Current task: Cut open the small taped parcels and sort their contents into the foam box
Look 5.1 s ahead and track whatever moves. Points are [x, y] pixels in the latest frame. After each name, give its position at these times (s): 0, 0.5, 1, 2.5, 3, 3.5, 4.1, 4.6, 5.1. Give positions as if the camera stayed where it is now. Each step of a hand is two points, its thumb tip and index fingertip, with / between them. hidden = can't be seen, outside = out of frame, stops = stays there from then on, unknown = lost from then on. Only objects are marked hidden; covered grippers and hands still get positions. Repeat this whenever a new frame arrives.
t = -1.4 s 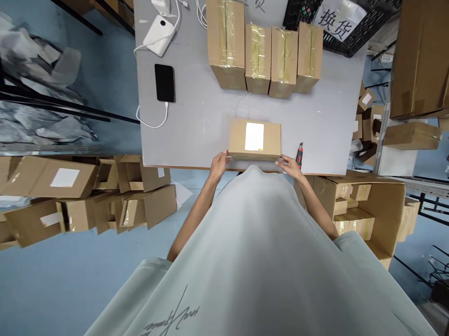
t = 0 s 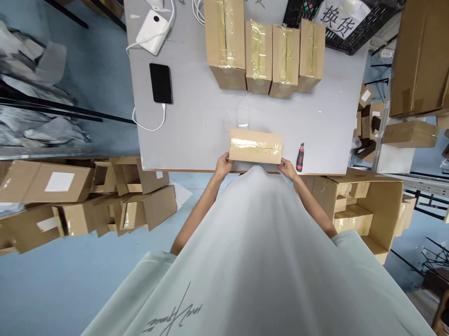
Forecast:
small taped cardboard parcel with white label: [256, 147] [258, 140] [257, 139] [256, 142] [277, 144] [269, 141] [262, 131] [261, 143] [262, 143]
left hand: [235, 160]/[235, 154] [235, 149]/[235, 145] [233, 150]/[233, 148] [233, 139]/[232, 139] [248, 141]/[249, 146] [253, 140]/[250, 138] [245, 153]/[243, 147] [244, 151]/[244, 147] [240, 126]/[244, 129]
right hand: [275, 164]/[273, 158] [280, 151]/[278, 146] [280, 154]/[277, 151] [278, 142]/[281, 145] [305, 143]/[303, 145] [285, 144]/[280, 149] [273, 153]/[273, 143] [272, 147]/[276, 143] unknown

